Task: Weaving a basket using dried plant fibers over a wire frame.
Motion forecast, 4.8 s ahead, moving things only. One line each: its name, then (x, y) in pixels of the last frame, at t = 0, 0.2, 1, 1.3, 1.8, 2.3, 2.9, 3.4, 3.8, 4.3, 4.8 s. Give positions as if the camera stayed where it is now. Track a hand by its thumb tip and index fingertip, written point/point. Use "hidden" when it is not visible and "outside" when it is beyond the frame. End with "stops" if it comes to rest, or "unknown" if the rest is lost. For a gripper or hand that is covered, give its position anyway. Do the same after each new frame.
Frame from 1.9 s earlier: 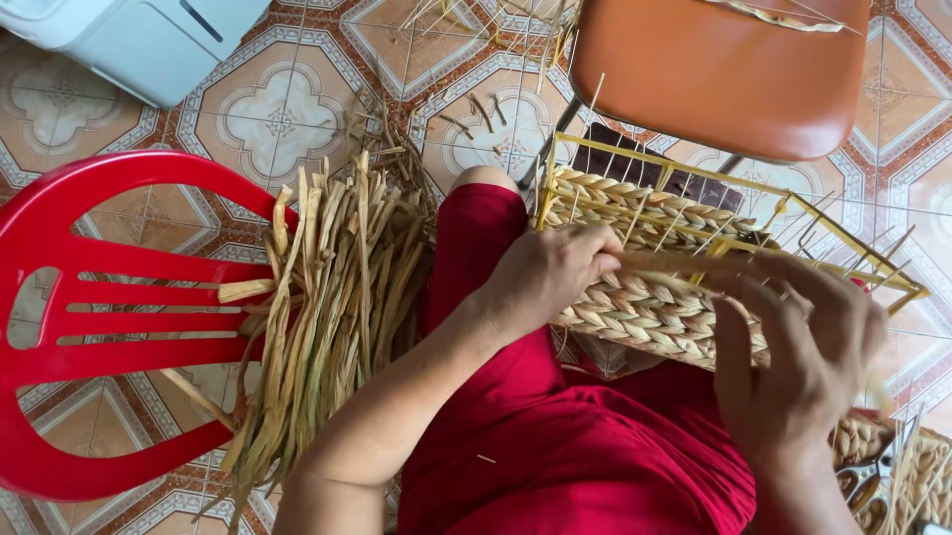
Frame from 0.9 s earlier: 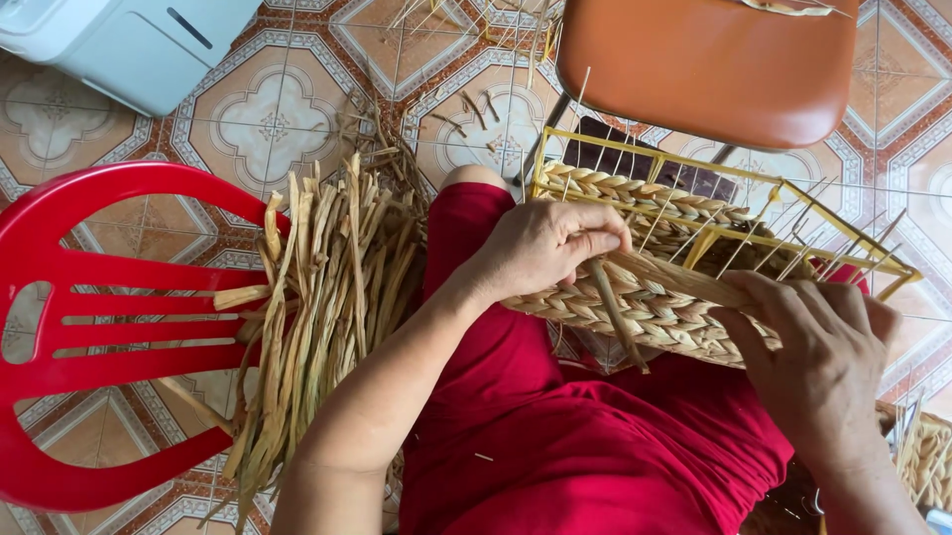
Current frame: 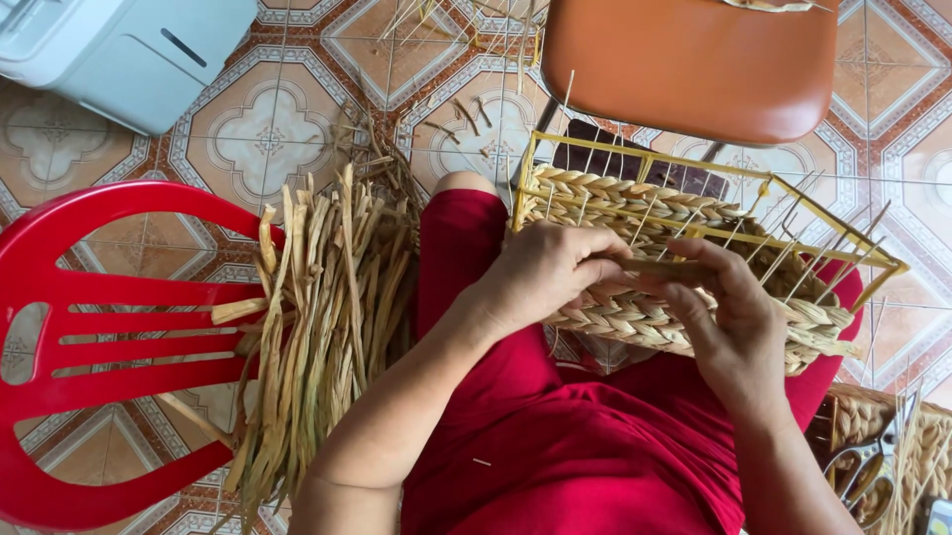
long dried plant fiber strand: hidden hidden hidden hidden (362, 247) (487, 246) (695, 414) (752, 394) (809, 374) (788, 379) (771, 380)
left hand: (617, 270)/(626, 256) (621, 264)/(615, 259) (636, 257)/(643, 254) (602, 265)/(611, 229) (375, 285)/(353, 285) (442, 322)/(451, 320) (588, 404)/(595, 381) (640, 259)/(644, 242) (618, 276)/(617, 269) (628, 255)/(621, 247) (634, 244)/(630, 226)
right hand: (664, 289)/(679, 246) (652, 275)/(657, 225) (668, 287)/(685, 278) (690, 305)/(703, 295) (692, 341)/(691, 338) (615, 329)/(625, 273) (936, 334)/(898, 323) unknown

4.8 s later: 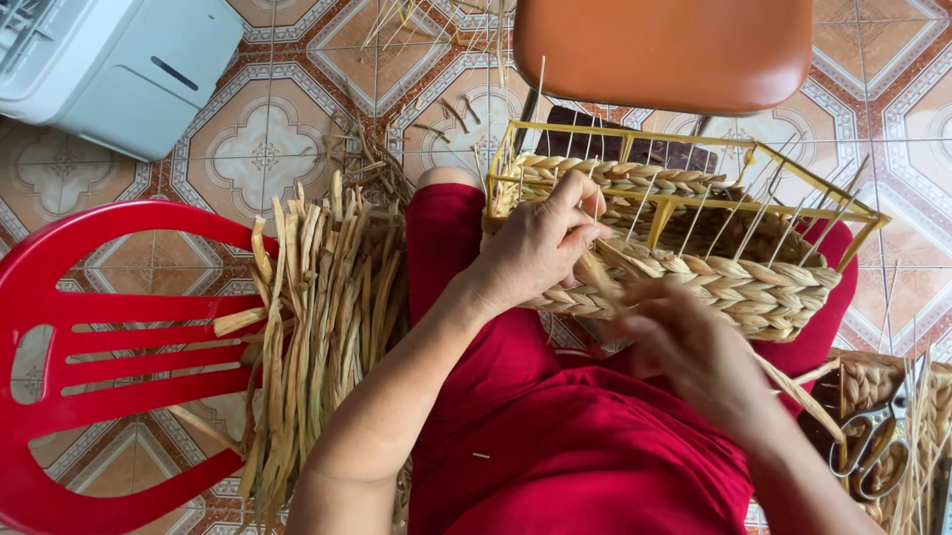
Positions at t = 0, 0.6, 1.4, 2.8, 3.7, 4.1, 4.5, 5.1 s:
long dried plant fiber strand: (744, 352) (744, 211) (737, 247) (765, 258) (797, 310) (788, 347) (729, 366) (513, 255)
left hand: (599, 227)/(594, 209) (620, 241)/(610, 238) (632, 245)/(649, 231) (645, 250)/(631, 243) (625, 236)/(622, 231) (634, 240)/(629, 251) (639, 249)/(636, 247) (630, 241)/(631, 238)
right hand: (625, 336)/(623, 309) (683, 297)/(674, 265) (753, 282)/(773, 231) (669, 339)/(669, 326) (665, 237)/(673, 222) (672, 229)/(662, 225) (671, 235)/(660, 226) (696, 234)/(683, 231)

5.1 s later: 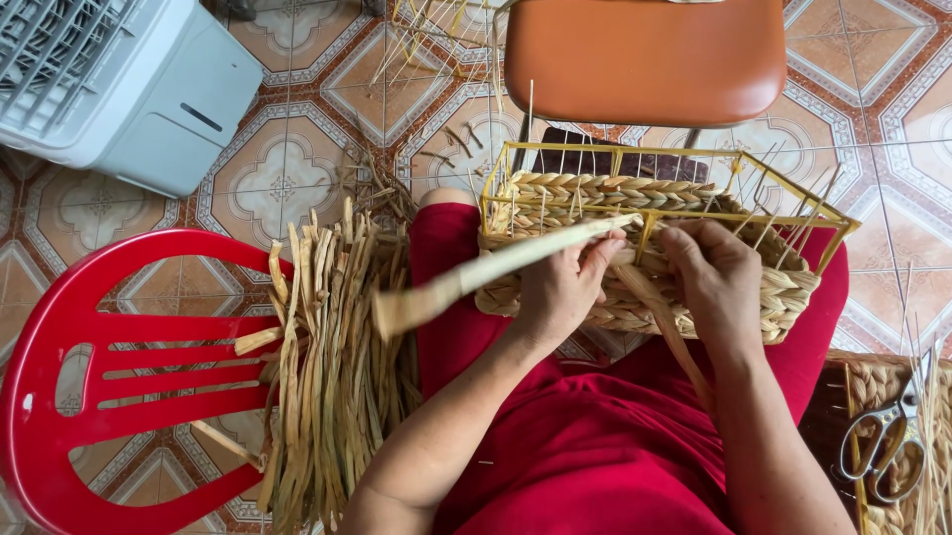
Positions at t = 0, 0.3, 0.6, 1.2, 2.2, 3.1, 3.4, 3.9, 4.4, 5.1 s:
long dried plant fiber strand: (506, 263) (600, 218) (664, 227) (821, 303) (768, 264) (779, 309) (796, 309) (754, 280) (764, 279) (761, 292)
left hand: (615, 244)/(617, 241) (576, 252)/(573, 244) (597, 278)/(621, 245) (587, 278)/(617, 241) (652, 252)/(646, 254) (640, 255)/(639, 246) (650, 246)/(648, 246) (645, 237)/(656, 240) (660, 243)/(655, 238) (662, 261)/(661, 252)
right hand: (681, 235)/(668, 233) (724, 251)/(715, 249) (733, 255)/(719, 256) (877, 313)/(871, 309) (739, 308)/(738, 280) (680, 260)/(672, 253) (665, 315)/(682, 271) (779, 314)/(801, 316) (682, 335)/(688, 324) (681, 266)/(683, 253)

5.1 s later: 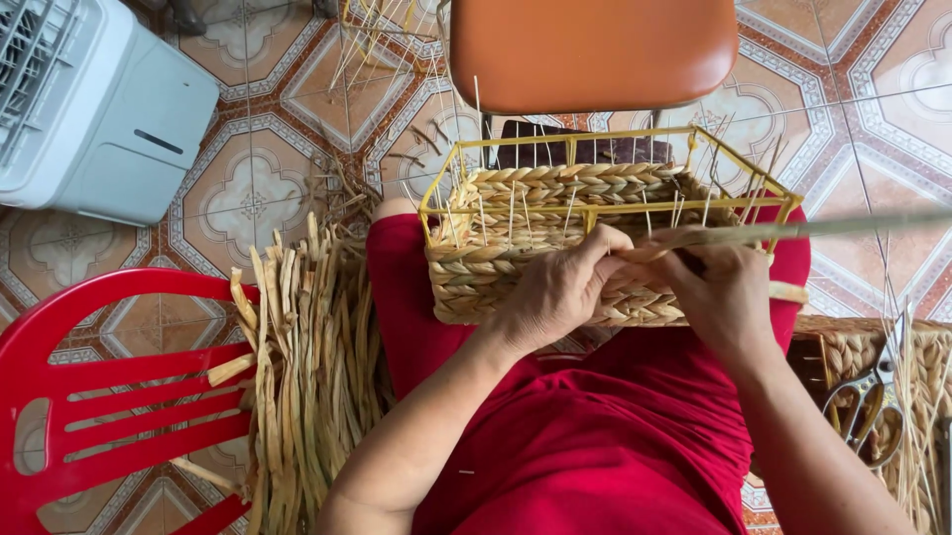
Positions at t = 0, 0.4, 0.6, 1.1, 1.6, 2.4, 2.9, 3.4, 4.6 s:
long dried plant fiber strand: (729, 279) (707, 259) (724, 256) (723, 251) (777, 170) (761, 257) (757, 253) (776, 265) (755, 316)
left hand: (624, 258)/(622, 249) (640, 246)/(639, 242) (658, 252)/(665, 240) (621, 263)/(619, 234) (664, 239)/(649, 237) (679, 245)/(686, 235) (646, 256)/(643, 229) (692, 246)/(683, 239) (720, 247)/(731, 236)
right hand: (649, 258)/(651, 243) (683, 287)/(690, 247) (724, 273)/(738, 247) (711, 304)/(744, 274) (713, 285)/(712, 260) (752, 276)/(778, 249) (746, 296)/(785, 269) (754, 279)/(743, 264) (749, 280)/(772, 254)

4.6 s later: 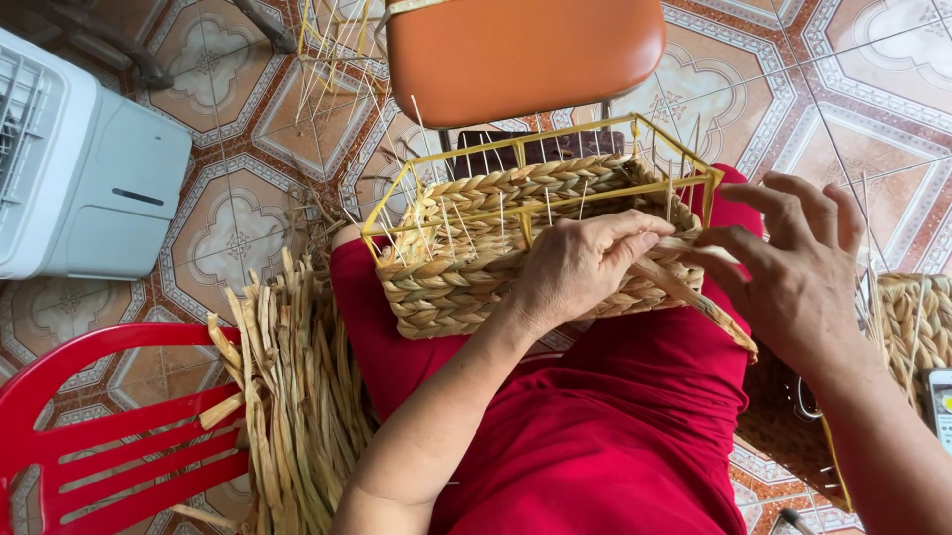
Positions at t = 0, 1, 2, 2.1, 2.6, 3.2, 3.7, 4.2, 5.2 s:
woven basket with yellow wire frame: (543, 235) (541, 237) (549, 234) (545, 236) (540, 236) (542, 234) (539, 236) (540, 236) (606, 271)
long dried plant fiber strand: (696, 302) (721, 226) (727, 285) (720, 282) (722, 248) (726, 255) (742, 264) (736, 253) (772, 283)
left hand: (654, 237)/(664, 225) (648, 237)/(644, 232) (659, 233)/(661, 211) (641, 244)/(635, 221) (695, 263)/(682, 248) (696, 225)/(692, 217) (650, 240)/(645, 220) (677, 230)/(687, 217) (592, 253)/(558, 265)
right hand: (697, 263)/(715, 235) (680, 238)/(678, 228) (739, 242)/(768, 233) (742, 248)/(766, 234) (724, 221)/(734, 216) (713, 205)/(693, 188) (762, 231)/(735, 206) (767, 270)/(750, 265) (754, 284)/(748, 228)

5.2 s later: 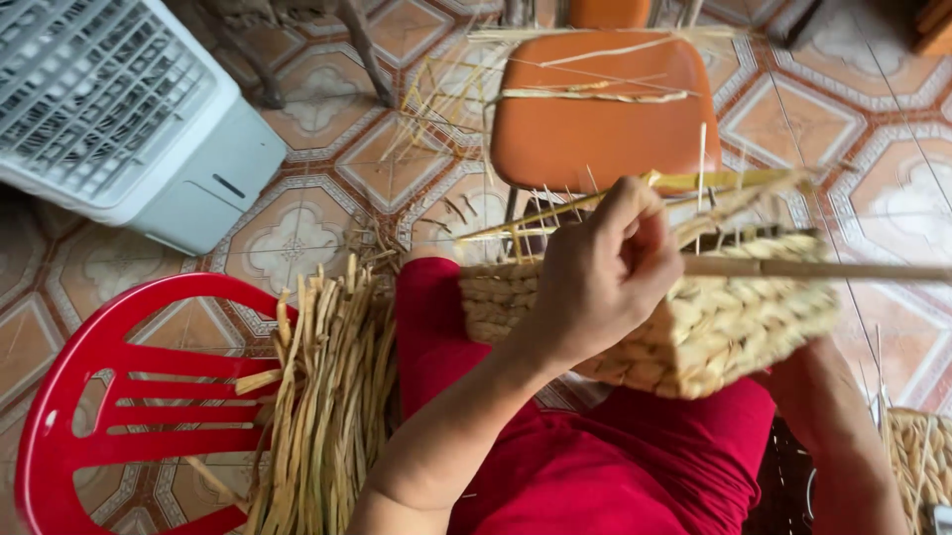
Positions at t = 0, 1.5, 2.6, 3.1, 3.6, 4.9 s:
woven basket with yellow wire frame: (654, 290) (640, 328) (638, 319) (640, 325) (638, 320) (648, 323)
long dried plant fiber strand: (803, 269) (576, 467) (555, 479) (605, 385) (592, 362) hidden
left hand: (671, 242)/(648, 242) (507, 368)/(500, 357) (507, 349)/(513, 349) (551, 375)/(547, 365) (553, 350)/(545, 354) (355, 366)/(349, 368)
right hand: (769, 338)/(766, 296) (548, 347)/(548, 339) (606, 393)/(609, 376) (636, 386)/(620, 354) (586, 383)/(586, 365) unknown

